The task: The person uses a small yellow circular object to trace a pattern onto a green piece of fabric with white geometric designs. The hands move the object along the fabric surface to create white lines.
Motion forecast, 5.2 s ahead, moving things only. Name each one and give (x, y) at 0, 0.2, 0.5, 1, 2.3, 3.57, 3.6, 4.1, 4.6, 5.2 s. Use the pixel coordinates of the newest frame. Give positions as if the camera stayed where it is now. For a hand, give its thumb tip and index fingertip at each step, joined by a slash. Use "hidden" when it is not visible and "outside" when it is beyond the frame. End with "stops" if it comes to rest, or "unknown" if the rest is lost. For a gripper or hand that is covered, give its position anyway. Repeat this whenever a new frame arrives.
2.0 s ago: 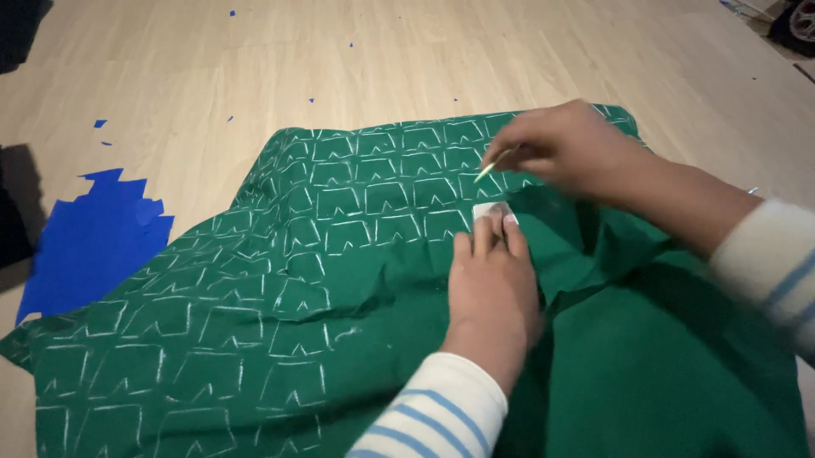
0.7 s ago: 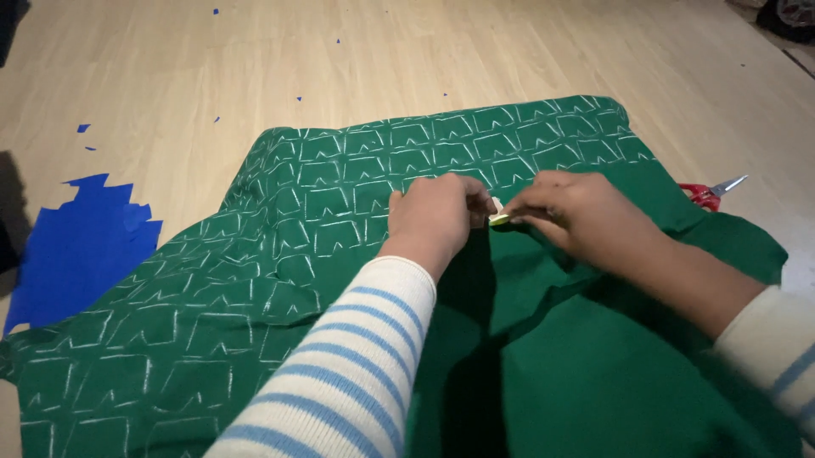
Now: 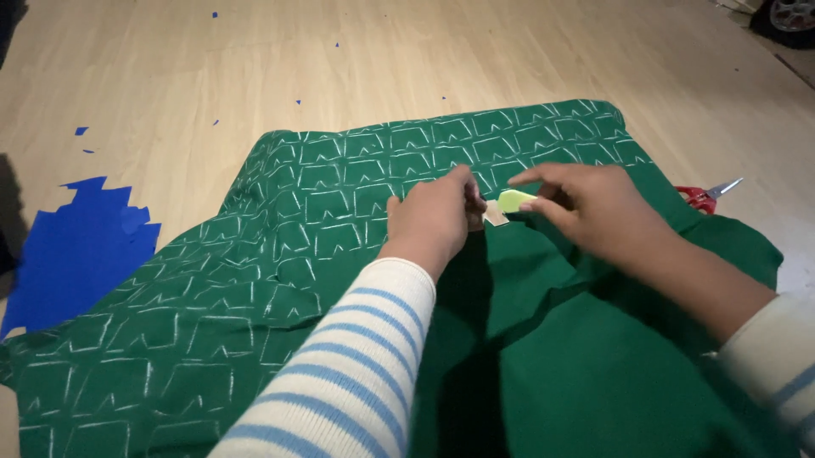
yellow tailor's chalk: (514, 201) (501, 207) (492, 212) (489, 213) (493, 222) (504, 206) (506, 204) (498, 223) (512, 216) (482, 229)
right hand: (528, 210)/(511, 185) (510, 212)/(500, 192) (503, 221)/(496, 206) (500, 221)/(497, 206) (501, 226)/(504, 217) (520, 216)/(507, 194) (524, 213)/(510, 190) (515, 225)/(508, 218) (528, 216)/(521, 210) (499, 231)/(490, 224)

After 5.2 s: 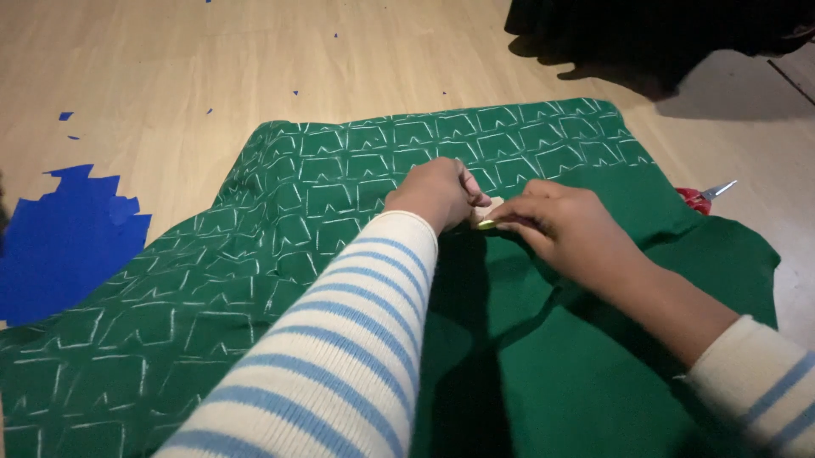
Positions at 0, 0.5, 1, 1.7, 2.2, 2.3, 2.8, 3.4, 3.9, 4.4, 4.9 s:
yellow tailor's chalk: (486, 224) (485, 222) (550, 189) (571, 178) (574, 195) (586, 190) (601, 191) (591, 199) (587, 199) (593, 196) (583, 172)
small beige cardboard template: (488, 210) (486, 210) (496, 212) (541, 214) (548, 202) (549, 203) (543, 201) (537, 198) stops
left hand: (478, 224)/(476, 205) (474, 220)/(477, 205) (479, 217)/(473, 197) (590, 281)/(551, 222) (599, 283)/(560, 210) (606, 284)/(559, 212) (613, 283)/(563, 218) (609, 282)/(555, 212) (606, 284)/(555, 210) (602, 289)/(557, 215) (589, 284)/(551, 207)
right hand: (504, 227)/(495, 219) (501, 224)/(492, 219) (560, 194)/(552, 198) (584, 186)/(575, 186) (581, 202)/(587, 201) (596, 197)/(600, 196) (604, 194)/(598, 197) (599, 206)/(590, 211) (599, 207)/(589, 213) (601, 199)/(584, 203) (594, 178)/(594, 175)

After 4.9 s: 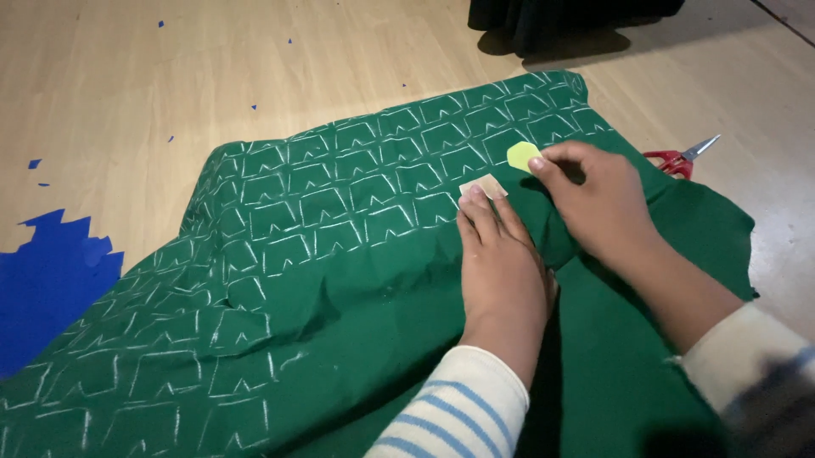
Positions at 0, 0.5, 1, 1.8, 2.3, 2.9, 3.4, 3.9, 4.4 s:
yellow tailor's chalk: (523, 156) (510, 168) (507, 180) (507, 180) (491, 160) (480, 168) (467, 175) stops
left hand: (548, 271)/(498, 196) (547, 273)/(497, 196) (553, 279)/(508, 202) (546, 281)/(505, 203) (541, 275)/(508, 206) (521, 257)/(509, 208) (518, 261)/(510, 211) stops
right hand: (534, 161)/(535, 159) (523, 171)/(522, 163) (520, 186)/(514, 173) (517, 186)/(514, 174) (507, 164)/(499, 149) (493, 162)/(486, 161) (484, 169)/(471, 168) stops

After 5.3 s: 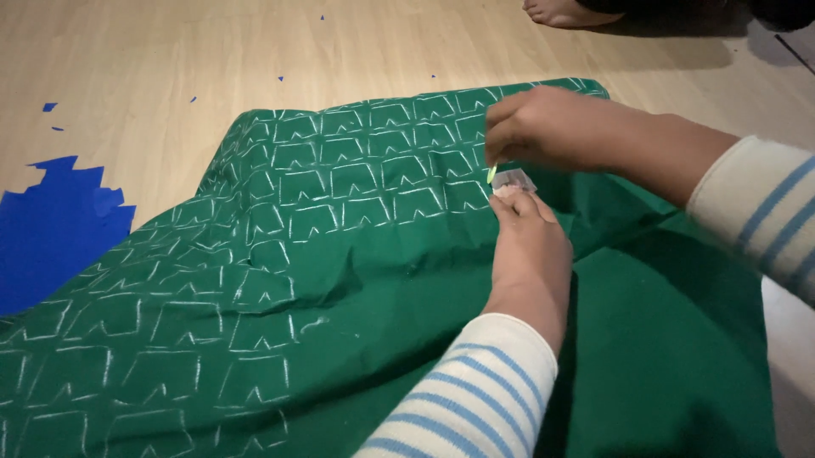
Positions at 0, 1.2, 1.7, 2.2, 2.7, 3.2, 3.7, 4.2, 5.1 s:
yellow tailor's chalk: (492, 173) (495, 190) (498, 140) (557, 165) (553, 183) (549, 183) (533, 188) stops
small beige cardboard template: (513, 182) (514, 182) (512, 182) (528, 186) stops
left hand: (547, 244)/(534, 199) (537, 263)/(535, 234) (571, 286)/(534, 195) (525, 190)/(512, 182) (512, 187)/(528, 192) (507, 179)/(529, 189) (499, 186)/(529, 192) stops
right hand: (500, 162)/(494, 162) (501, 171)/(494, 180) (511, 135)/(500, 131) (569, 173)/(557, 162) (564, 194)/(554, 169) (564, 190)/(553, 175) (556, 198)/(542, 184) (561, 192)/(546, 180) (558, 199)/(540, 184)

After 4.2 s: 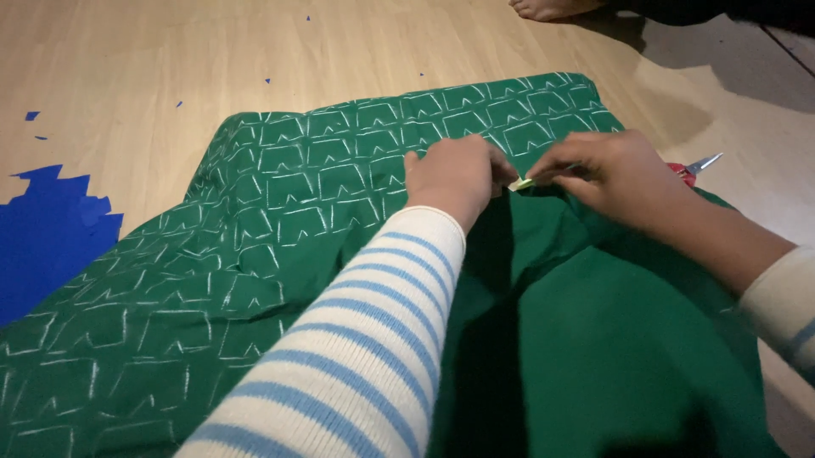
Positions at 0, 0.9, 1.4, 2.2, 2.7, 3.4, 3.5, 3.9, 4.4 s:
left hand: (485, 182)/(516, 186) (489, 187)/(516, 189) (492, 188)/(518, 187) (482, 174)/(491, 164) stops
right hand: (550, 188)/(535, 176) (548, 194)/(529, 180) (544, 192)/(528, 178) (529, 185)/(521, 167) (525, 185)/(518, 180) (527, 177)/(521, 172) (524, 178)/(518, 174) (526, 185)/(521, 185) (526, 189)/(515, 183)

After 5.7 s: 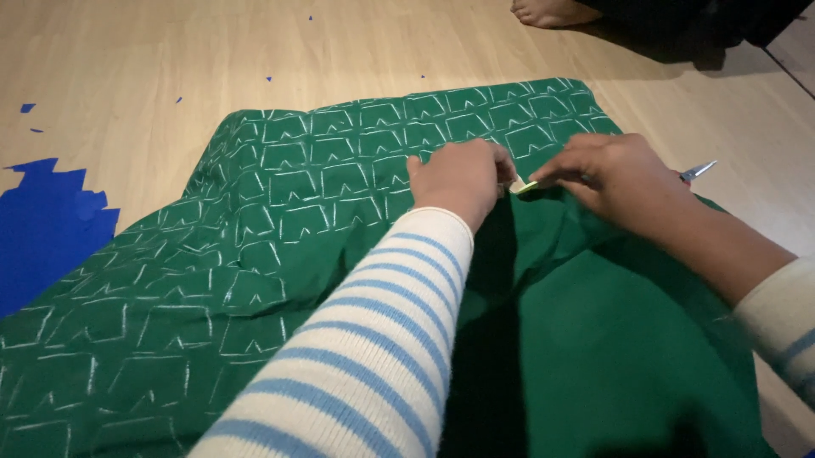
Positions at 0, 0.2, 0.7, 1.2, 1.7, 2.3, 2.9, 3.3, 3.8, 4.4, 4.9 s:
yellow tailor's chalk: (527, 187) (524, 188) (533, 177) (505, 193) (499, 197) (501, 195) (556, 181) (563, 177) (578, 165) (604, 155) (598, 158)
small beige cardboard template: (514, 186) (515, 184) (513, 181) (508, 179) (507, 176) (507, 177) (517, 180) (510, 182) (513, 178) (565, 179) (567, 170)
left hand: (491, 179)/(514, 191) (490, 180)/(514, 193) (487, 185)/(504, 181) (488, 176)/(504, 178) (488, 176)/(505, 175) (489, 172)/(509, 176) (504, 196)/(501, 188) (508, 193)/(488, 159) (507, 201)/(483, 173) (604, 231)/(555, 192) (614, 242)/(558, 195)
right hand: (555, 190)/(537, 180) (553, 189)/(535, 181) (554, 179)/(543, 168) (528, 197)/(512, 188) (522, 194)/(506, 190) (520, 194)/(507, 188) (571, 186)/(569, 181) (582, 181)/(576, 180) (595, 170)/(588, 176) (616, 159)/(604, 161) (618, 167)/(614, 168)

